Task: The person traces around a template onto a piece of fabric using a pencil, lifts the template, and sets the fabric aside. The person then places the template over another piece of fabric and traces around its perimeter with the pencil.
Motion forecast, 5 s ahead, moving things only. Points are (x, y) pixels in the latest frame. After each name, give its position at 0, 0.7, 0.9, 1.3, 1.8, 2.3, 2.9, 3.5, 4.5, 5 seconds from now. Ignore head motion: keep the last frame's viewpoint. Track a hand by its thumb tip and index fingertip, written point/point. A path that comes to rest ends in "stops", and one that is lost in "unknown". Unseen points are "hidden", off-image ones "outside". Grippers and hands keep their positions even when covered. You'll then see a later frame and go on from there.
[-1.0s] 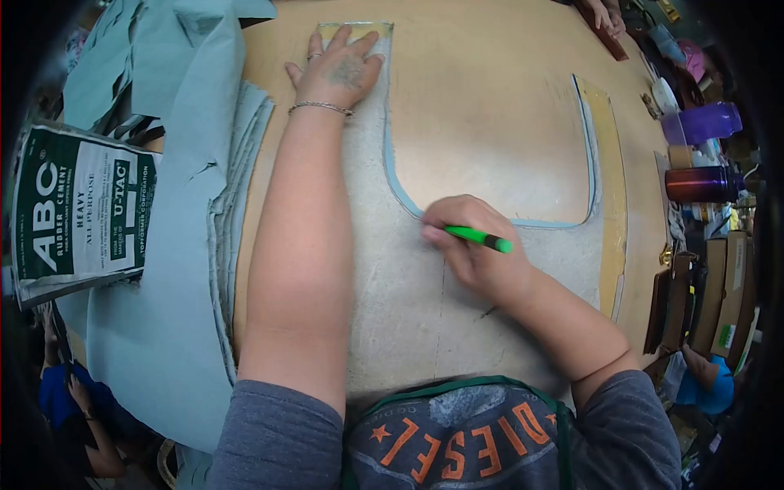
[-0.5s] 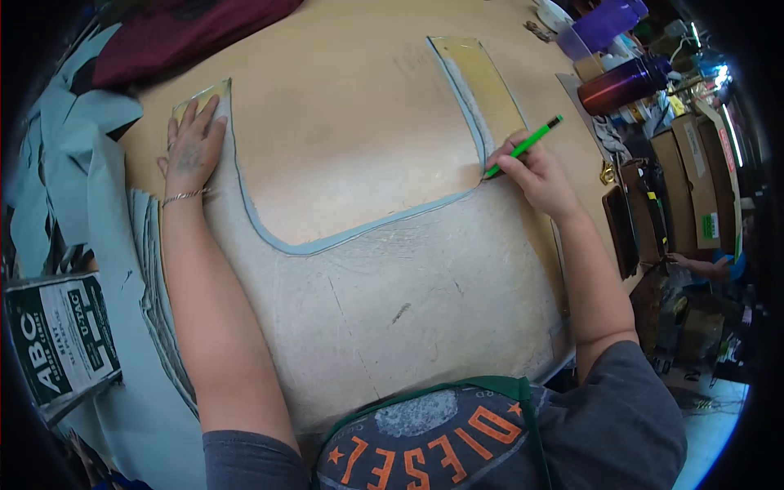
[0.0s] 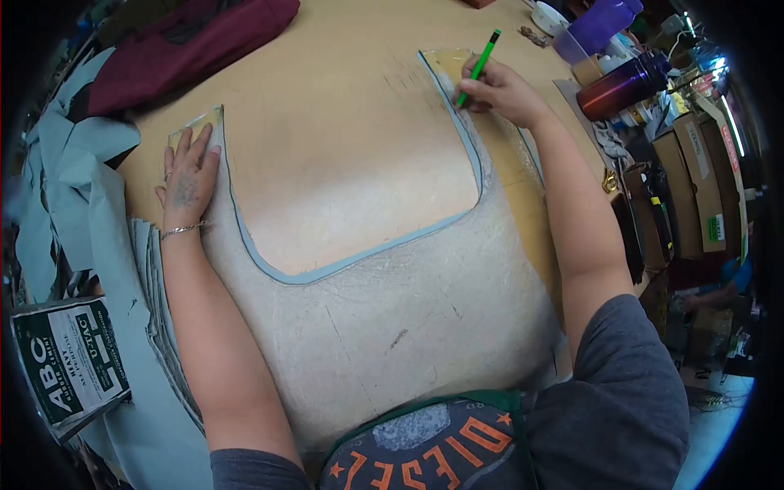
green pencil: (478, 70) (384, 207) (321, 232) (416, 218) (518, 56) (469, 29) (505, 54) (628, 318) (616, 329) (610, 334)
right hand: (460, 82)/(461, 80) (346, 233)/(362, 227) (283, 266)/(302, 257) (374, 246)/(386, 241) (496, 47)/(494, 56) (449, 23)/(452, 29) (488, 51)/(495, 54) (605, 320)/(608, 316) (556, 213)/(559, 208) (595, 337)/(595, 334)

